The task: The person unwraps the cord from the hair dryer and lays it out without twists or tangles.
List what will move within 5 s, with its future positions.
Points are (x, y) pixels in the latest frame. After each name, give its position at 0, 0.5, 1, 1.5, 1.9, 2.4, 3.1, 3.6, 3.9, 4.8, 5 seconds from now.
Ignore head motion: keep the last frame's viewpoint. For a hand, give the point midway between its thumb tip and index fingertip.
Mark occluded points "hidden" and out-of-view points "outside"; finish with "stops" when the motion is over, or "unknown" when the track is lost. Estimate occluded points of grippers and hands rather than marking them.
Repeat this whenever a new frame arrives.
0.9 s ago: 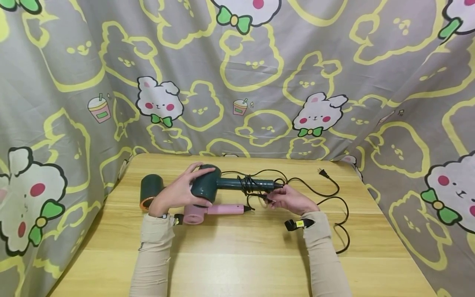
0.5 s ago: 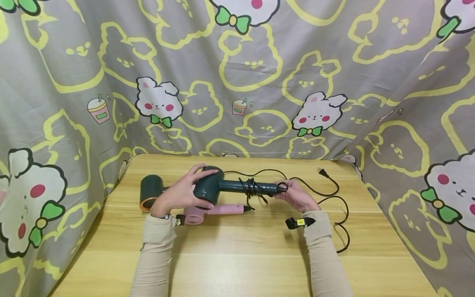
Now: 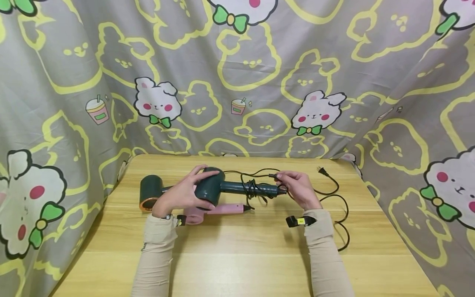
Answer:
dark green hair dryer: (216, 186) (215, 186) (212, 184) (209, 181) (208, 181) (207, 181) (206, 180) (207, 181) (208, 181) (211, 183) (211, 184)
black power cord with plug: (275, 177) (278, 171) (279, 170) (277, 172) (277, 180) (275, 194) (273, 201) (271, 199) (272, 194) (283, 173) (283, 170)
left hand: (216, 191) (216, 190) (213, 188) (211, 186) (210, 186) (209, 186) (207, 185) (208, 186) (209, 186) stops
right hand: (278, 176) (281, 171) (281, 169) (280, 173) (279, 181) (278, 195) (275, 202) (273, 199) (274, 195) (284, 175) (285, 171)

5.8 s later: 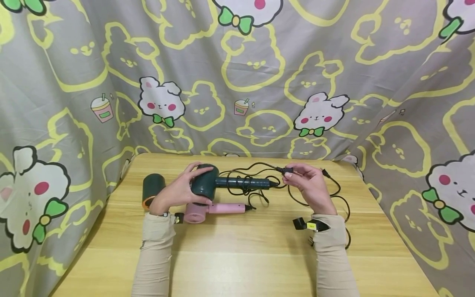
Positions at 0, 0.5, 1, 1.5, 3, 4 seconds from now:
black power cord with plug: (285, 170) (281, 182) (276, 196) (274, 201) (283, 163) (277, 142)
right hand: (286, 173) (279, 185) (277, 199) (274, 198) (287, 164) (283, 144)

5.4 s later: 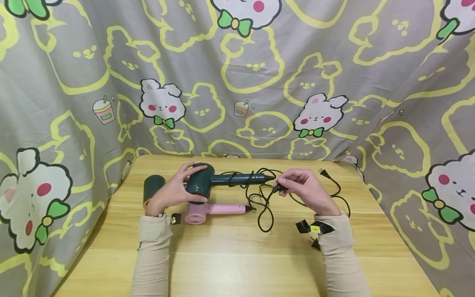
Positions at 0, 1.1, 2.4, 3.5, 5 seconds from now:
black power cord with plug: (278, 188) (290, 167) (287, 150) (286, 176) (298, 168)
right hand: (278, 183) (288, 168) (287, 149) (289, 175) (294, 169)

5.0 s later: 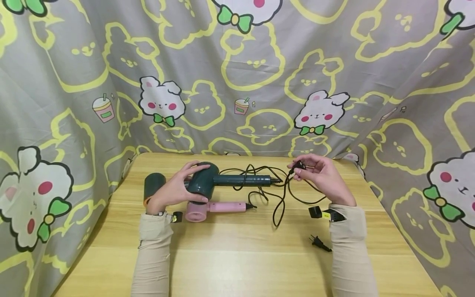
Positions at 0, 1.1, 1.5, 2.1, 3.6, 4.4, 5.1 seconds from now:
dark green hair dryer: (210, 179) (218, 185) (219, 186) (215, 182) (206, 171) (204, 171) (211, 182)
black power cord with plug: (298, 166) (276, 155) (274, 150) (275, 169) (257, 198) (274, 186) (279, 159)
left hand: (208, 184) (217, 189) (219, 189) (215, 186) (205, 175) (201, 176) (209, 185)
right hand: (294, 167) (276, 153) (274, 149) (276, 168) (254, 189) (272, 181) (275, 157)

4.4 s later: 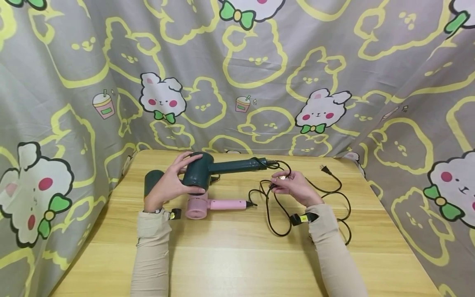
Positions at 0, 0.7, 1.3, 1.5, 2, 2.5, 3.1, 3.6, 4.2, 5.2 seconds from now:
dark green hair dryer: (206, 169) (212, 180) (204, 178) (199, 176) (190, 159) (191, 154) (184, 157) (184, 160) (186, 160) hidden
black power cord with plug: (275, 185) (281, 158) (299, 155) (315, 155) (328, 162) (342, 165) (330, 186) (319, 211) (306, 220) hidden
left hand: (202, 174) (210, 183) (203, 181) (198, 178) (189, 160) (191, 154) (183, 157) stops
right hand: (273, 180) (277, 156) (305, 148) (320, 148) (333, 155) (336, 161) (326, 183) (318, 221) (305, 228) unknown

